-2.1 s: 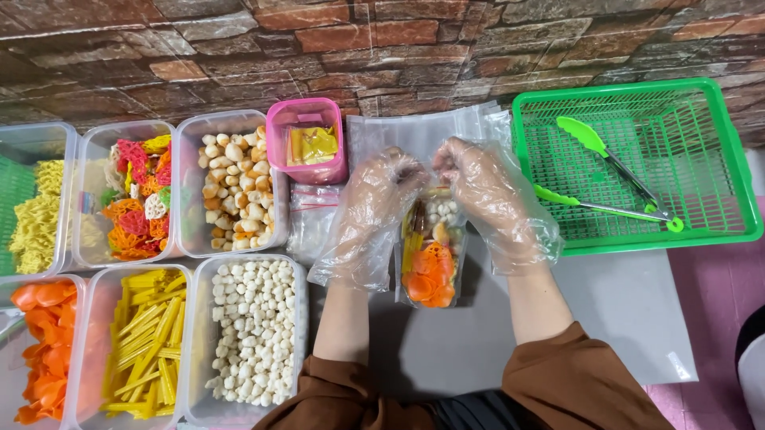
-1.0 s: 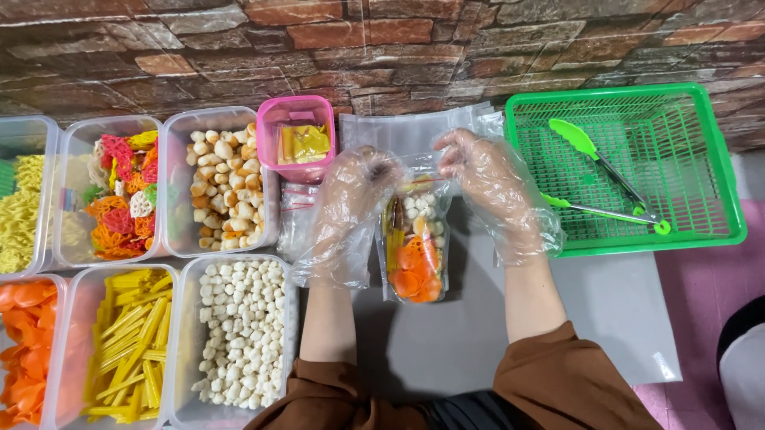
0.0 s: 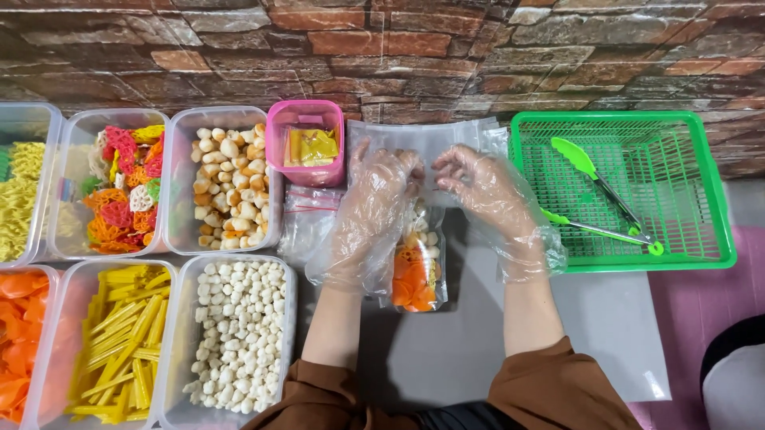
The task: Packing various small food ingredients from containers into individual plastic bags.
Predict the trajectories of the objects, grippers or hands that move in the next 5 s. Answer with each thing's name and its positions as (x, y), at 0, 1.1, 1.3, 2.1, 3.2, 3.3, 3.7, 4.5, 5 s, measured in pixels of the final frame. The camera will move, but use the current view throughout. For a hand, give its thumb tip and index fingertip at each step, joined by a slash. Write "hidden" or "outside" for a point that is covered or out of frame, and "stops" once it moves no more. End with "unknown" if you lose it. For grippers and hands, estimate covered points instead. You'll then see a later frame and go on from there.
clear zip pouch filled with mixed dry snacks: (418, 242) (430, 243) (435, 243) (442, 236) (442, 236) (447, 229) (445, 216) (431, 224) (421, 219)
left hand: (418, 194)/(422, 181) (429, 178)/(438, 180) (430, 176)/(441, 177) (412, 183)/(418, 173) (398, 194)/(389, 192) (390, 196)/(387, 191) (410, 155)/(400, 148) (394, 220)/(387, 210) (422, 284)/(395, 235)
right hand: (436, 184)/(435, 167) (447, 174)/(427, 157) (449, 171)/(425, 163) (434, 166)/(434, 172) (436, 174)/(437, 172) (451, 168)/(452, 167) (482, 156)/(486, 139) (451, 273)/(466, 222) (435, 274)/(452, 228)

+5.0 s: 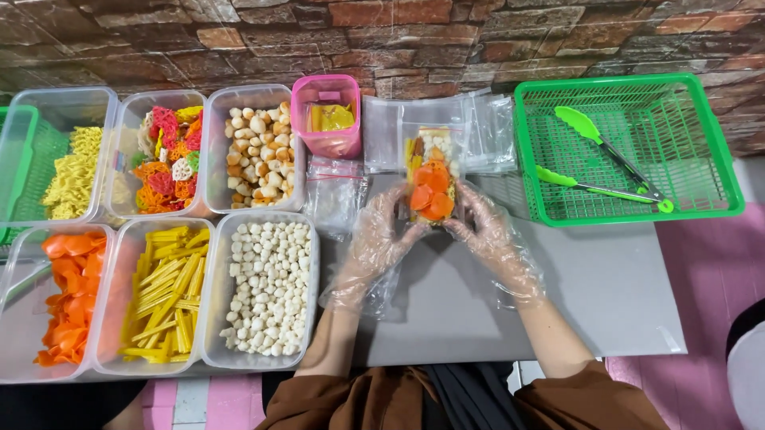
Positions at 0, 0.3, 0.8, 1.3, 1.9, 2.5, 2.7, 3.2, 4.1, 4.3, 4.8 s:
clear zip pouch filled with mixed dry snacks: (430, 168) (430, 165) (429, 161) (439, 164) (437, 161) (431, 159) (433, 157) (434, 158) (441, 167) (439, 171) (466, 207)
left hand: (432, 225)/(407, 181) (422, 209)/(413, 183) (414, 207)/(421, 178) (419, 214)/(426, 186) (429, 217)/(430, 181) (428, 214)/(428, 184) (431, 215)/(432, 187) (425, 216)/(427, 173) (412, 178)/(418, 187) (419, 171)/(418, 170) (443, 199)/(448, 203)
right hand: (445, 223)/(459, 179) (452, 217)/(455, 183) (464, 210)/(458, 181) (439, 221)/(451, 177) (447, 207)/(457, 191) (458, 205)/(448, 188) (466, 205)/(455, 190) (466, 210)/(472, 176) (470, 207)/(470, 208) (465, 220)/(468, 222) (488, 183)/(479, 191)

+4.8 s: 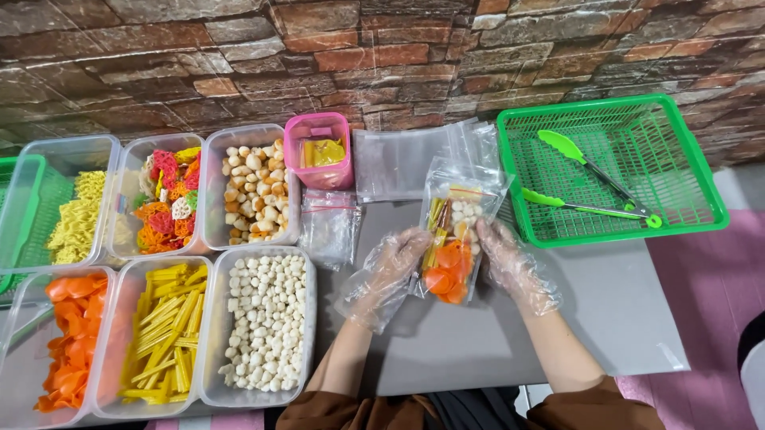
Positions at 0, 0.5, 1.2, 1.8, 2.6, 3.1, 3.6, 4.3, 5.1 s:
clear zip pouch filled with mixed dry snacks: (455, 236) (444, 249) (448, 256) (438, 264) (443, 255) (439, 244) (437, 242) (428, 191) (422, 185)
left hand: (431, 231)/(438, 233) (426, 216)/(433, 233) (431, 227)/(433, 235) (412, 208)/(414, 218) (410, 214)/(408, 223) (412, 226)/(415, 230) (410, 221)/(413, 228) (429, 232)/(407, 191) (417, 233)/(413, 202)
right hand: (476, 213)/(468, 220) (459, 214)/(455, 224) (476, 202)/(477, 217) (449, 208)/(447, 225) (459, 216)/(456, 219) (464, 216)/(457, 222) (458, 223)/(457, 233) (459, 234)/(461, 196) (459, 224)/(456, 203)

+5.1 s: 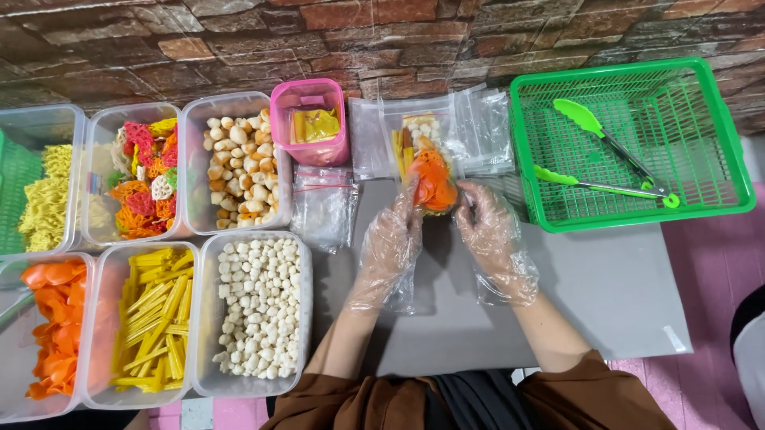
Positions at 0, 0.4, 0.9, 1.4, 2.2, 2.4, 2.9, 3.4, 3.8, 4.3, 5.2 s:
clear zip pouch filled with mixed dry snacks: (424, 160) (426, 159) (426, 156) (424, 156) (424, 155) (423, 152) (426, 155) (427, 159) (420, 200) (442, 223) (500, 211)
left hand: (417, 213)/(414, 179) (416, 212)/(414, 175) (415, 211)/(418, 174) (412, 213)/(416, 173) (410, 207)/(415, 171) (412, 203)/(414, 171) (400, 199)/(399, 161) (399, 187)/(394, 176) (393, 194)/(398, 198) (412, 199)/(415, 216) (464, 199)/(456, 208)
right hand: (464, 204)/(462, 181) (463, 202)/(463, 180) (439, 205)/(444, 178) (451, 198)/(450, 184) (455, 192)/(454, 189) (463, 186)/(463, 189) (459, 205)/(469, 175) (454, 189)/(456, 172) (452, 208)/(451, 194) (468, 187)/(461, 196) (534, 201)/(536, 197)

